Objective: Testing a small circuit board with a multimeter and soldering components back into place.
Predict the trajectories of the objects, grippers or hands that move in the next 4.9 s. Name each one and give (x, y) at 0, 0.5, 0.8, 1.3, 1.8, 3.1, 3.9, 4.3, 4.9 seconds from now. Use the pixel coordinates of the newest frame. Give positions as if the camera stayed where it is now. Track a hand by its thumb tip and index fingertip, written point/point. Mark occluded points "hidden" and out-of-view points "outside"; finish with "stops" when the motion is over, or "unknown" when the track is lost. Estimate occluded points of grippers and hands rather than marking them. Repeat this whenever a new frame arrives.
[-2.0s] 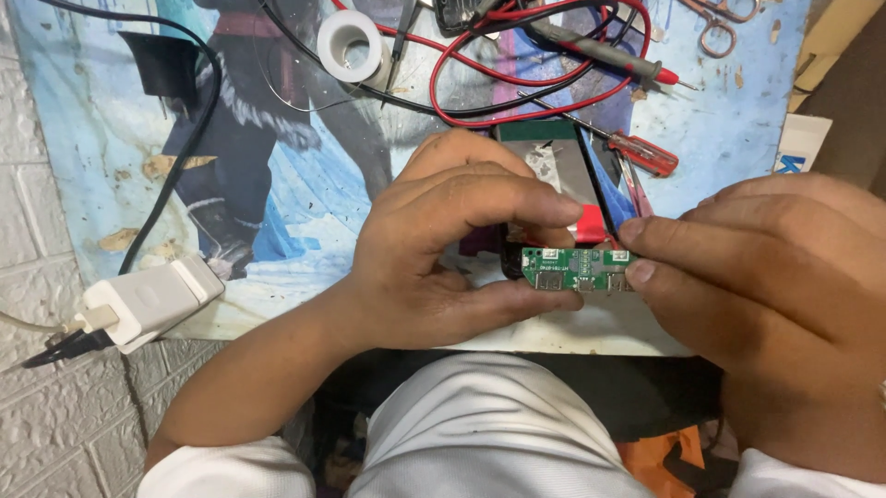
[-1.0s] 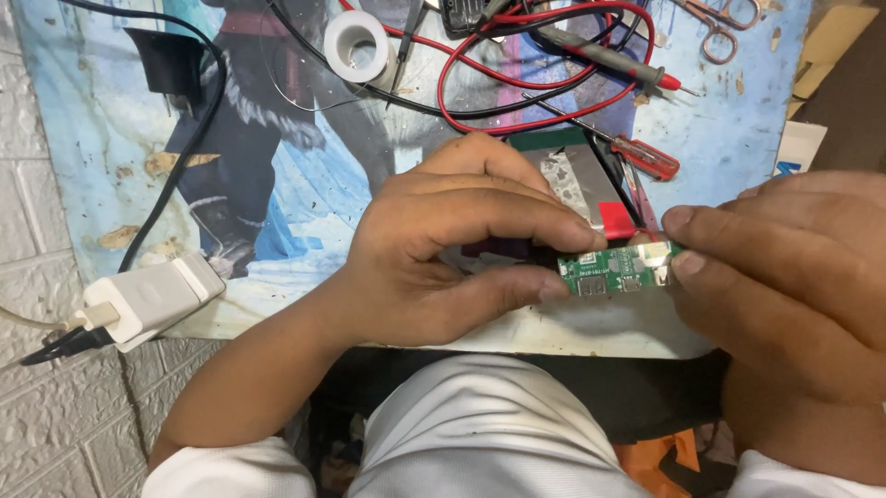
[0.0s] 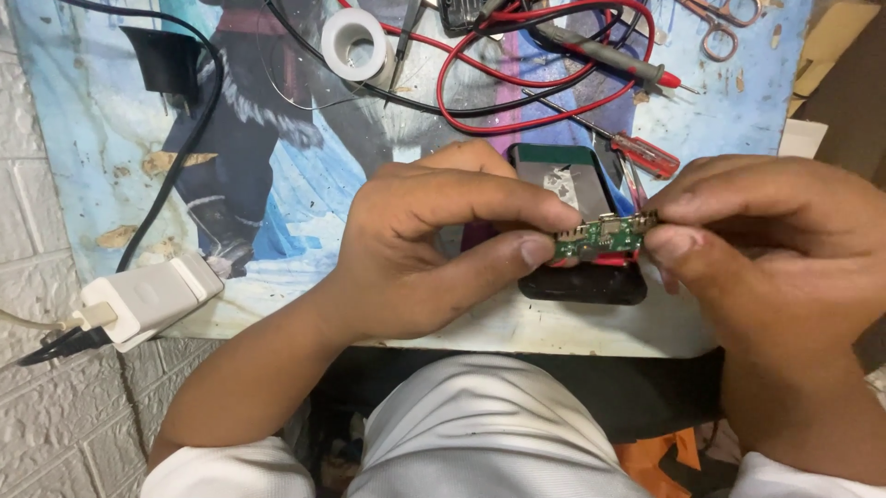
small green circuit board: (604, 237) (596, 228) (597, 226) (597, 228) (592, 218) (575, 254) (577, 258) (571, 249) (562, 221)
open power bank case with battery: (572, 214) (570, 215) (568, 213) (566, 213) (562, 215) (558, 205) stops
left hand: (549, 240)/(564, 215) (536, 225)/(556, 188) (538, 223)/(555, 186) (534, 221)/(555, 186) (524, 209)/(541, 175) (553, 260)/(562, 236) (549, 261)/(563, 246) (554, 259)/(559, 232) (553, 244)/(560, 185)
right hand: (657, 225)/(684, 210) (666, 209)/(663, 191) (671, 209)/(664, 191) (675, 221)/(672, 202) (695, 222)/(668, 179) (561, 208)/(572, 181) (556, 217)/(571, 184) (581, 191)/(568, 184) (577, 195)/(564, 188)

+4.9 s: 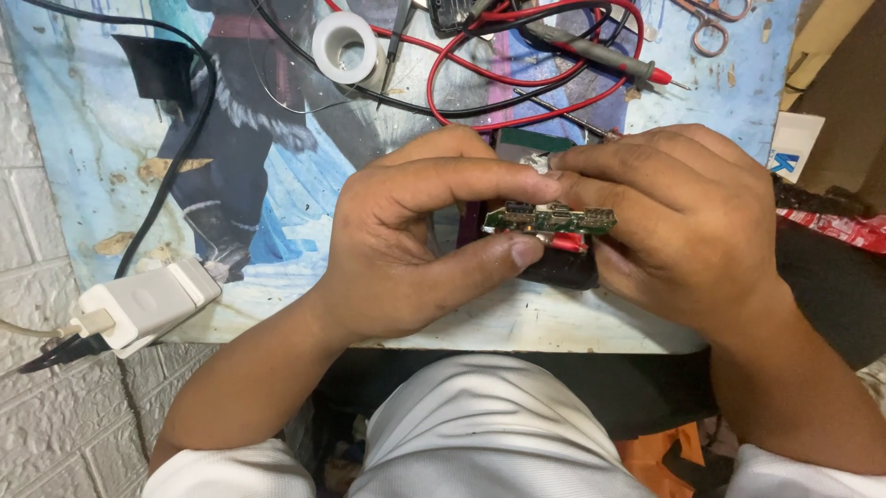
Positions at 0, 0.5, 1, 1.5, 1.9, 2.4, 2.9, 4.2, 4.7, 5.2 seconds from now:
small green circuit board: (551, 220) (553, 211) (551, 198) (550, 197) (550, 199) (561, 234) (569, 244) (564, 256) stops
open power bank case with battery: (545, 205) (543, 208) (538, 212) (538, 211) (537, 211) (542, 206) (547, 196) (546, 186) (547, 189) (557, 172)
left hand: (543, 243)/(549, 184) (543, 234)/(547, 171) (540, 220)/(542, 165) (536, 216)/(541, 162) (538, 219)/(542, 165) (546, 245)/(552, 216) (541, 247)/(553, 236) (566, 275)/(576, 233) (567, 278)/(579, 240) (557, 269)/(578, 247)
right hand: (568, 193)/(555, 187) (579, 192)/(560, 189) (574, 187)/(563, 187) (563, 195)/(560, 190) (562, 198)/(566, 197) (570, 192)/(556, 185) (600, 222)/(573, 191) (591, 278)/(596, 229) (591, 286)/(598, 239) (579, 286)/(589, 248)

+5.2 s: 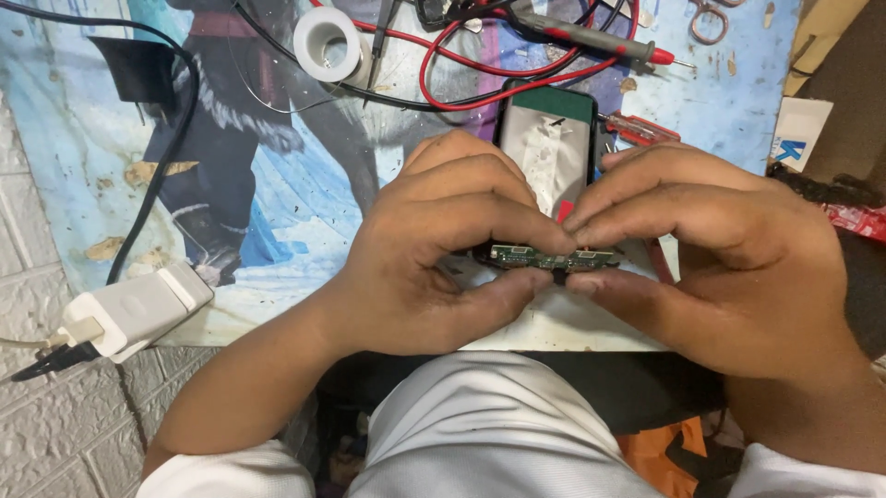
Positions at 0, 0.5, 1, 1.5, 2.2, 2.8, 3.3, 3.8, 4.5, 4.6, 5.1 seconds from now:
small green circuit board: (555, 259) (554, 262) (529, 231) (534, 227) (537, 230) (536, 230) (535, 232) (537, 232) (543, 236) (543, 235) (562, 200)
open power bank case with battery: (543, 169) (543, 166) (519, 187) (517, 189) (522, 190) (522, 191) (522, 193) (523, 192) (525, 191) (525, 191) (538, 182)
left hand: (545, 269)/(565, 247) (549, 272)/(567, 252) (538, 233)/(529, 228) (520, 202)/(502, 244) (522, 204)/(526, 235) (523, 202)/(516, 242) (522, 202)/(510, 244) (525, 206)/(521, 242) (534, 220)/(526, 240) (534, 219)/(526, 241) (512, 213)/(521, 201)
right hand: (569, 286)/(579, 247) (569, 285)/(578, 250) (571, 310)/(586, 201) (567, 241)/(577, 189) (576, 231)/(593, 164) (569, 227)/(579, 166) (570, 228)/(578, 168) (576, 227)/(581, 167) (580, 230)/(590, 188) (581, 226)/(591, 185) (629, 193)/(653, 134)

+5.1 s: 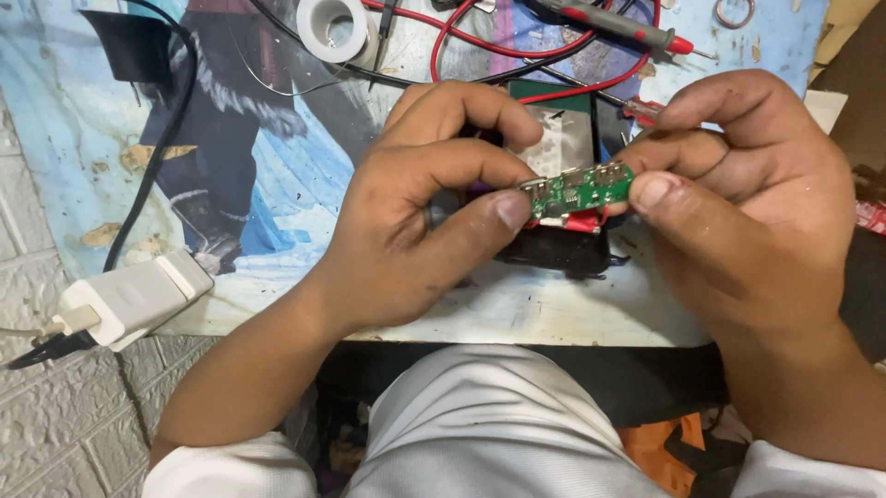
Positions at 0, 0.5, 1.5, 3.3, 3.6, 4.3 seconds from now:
small green circuit board: (576, 191) (589, 173) (410, 188) (322, 272) (322, 280) (261, 305)
open power bank case with battery: (554, 172) (563, 167) (410, 259) (331, 313) (332, 330) (275, 363)
yellow-handled soldering iron: hidden hidden hidden hidden outside (567, 196)
left hand: (526, 204)/(534, 191) (526, 187)/(540, 201) (333, 181)/(374, 211) (312, 294)/(318, 285) (316, 296)/(269, 277) (229, 323)/(238, 301)
right hand: (646, 185)/(672, 122) (668, 174)/(703, 118) (500, 258)/(499, 204) unknown

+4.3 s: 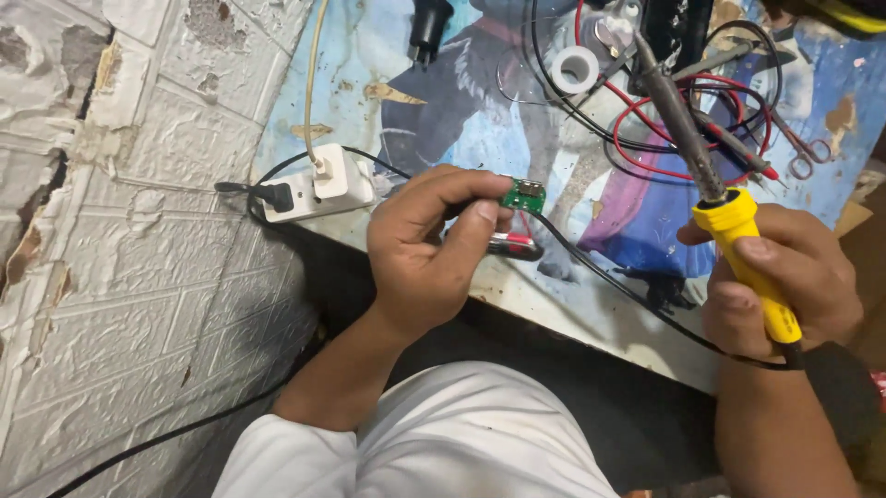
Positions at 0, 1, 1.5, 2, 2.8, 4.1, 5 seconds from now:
small green circuit board: (519, 195) (463, 165) (464, 163) (466, 160) (465, 160) (443, 114) (480, 135)
open power bank case with battery: (498, 242) (445, 212) (448, 211) (450, 207) (449, 209) (462, 195) (472, 208)
yellow-handled soldering iron: (724, 210) (644, 275) (641, 274) (630, 275) (657, 277) (667, 276) (654, 264)
left hand: (485, 200)/(502, 187) (435, 169)/(454, 152) (437, 170)/(454, 152) (440, 166)/(455, 149) (438, 165)/(455, 146) (429, 161)/(446, 106) (457, 193)/(487, 124)
right hand: (742, 284)/(745, 241) (700, 321)/(684, 279) (690, 325)/(674, 279) (657, 326)/(652, 294) (677, 324)/(685, 303) (690, 331)/(701, 302) (697, 312)/(689, 291)

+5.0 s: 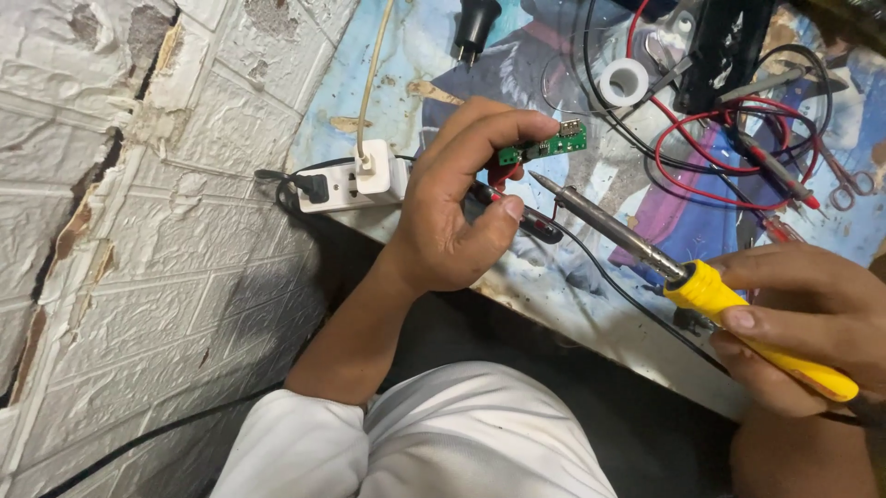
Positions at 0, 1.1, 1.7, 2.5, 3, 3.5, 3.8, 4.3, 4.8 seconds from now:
small green circuit board: (543, 144) (551, 146) (554, 146) (550, 134) (527, 49) (510, 71) (502, 81) stops
open power bank case with battery: (523, 216) (533, 219) (538, 219) (533, 216) (536, 201) (543, 203) (653, 258) (734, 282) (725, 260)
yellow-handled soldering iron: (692, 284) (685, 276) (682, 274) (719, 281) (770, 246) (833, 228) (778, 204) (818, 232) (867, 248)
left hand: (509, 199)/(547, 133) (523, 205)/(556, 135) (526, 206)/(559, 134) (519, 203)/(550, 119) (524, 167)/(528, 61) (525, 107)/outside (556, 260)/(566, 131) (673, 310)/(746, 185) (673, 318)/(675, 217)
right hand: (731, 336)/(729, 314) (720, 333)/(715, 306) (716, 325)/(714, 305) (749, 338)/(762, 316) (788, 284)/(739, 254) (815, 312)/(848, 285) (683, 326)/(740, 282) (714, 306)/(802, 305) (727, 300)/(818, 312)

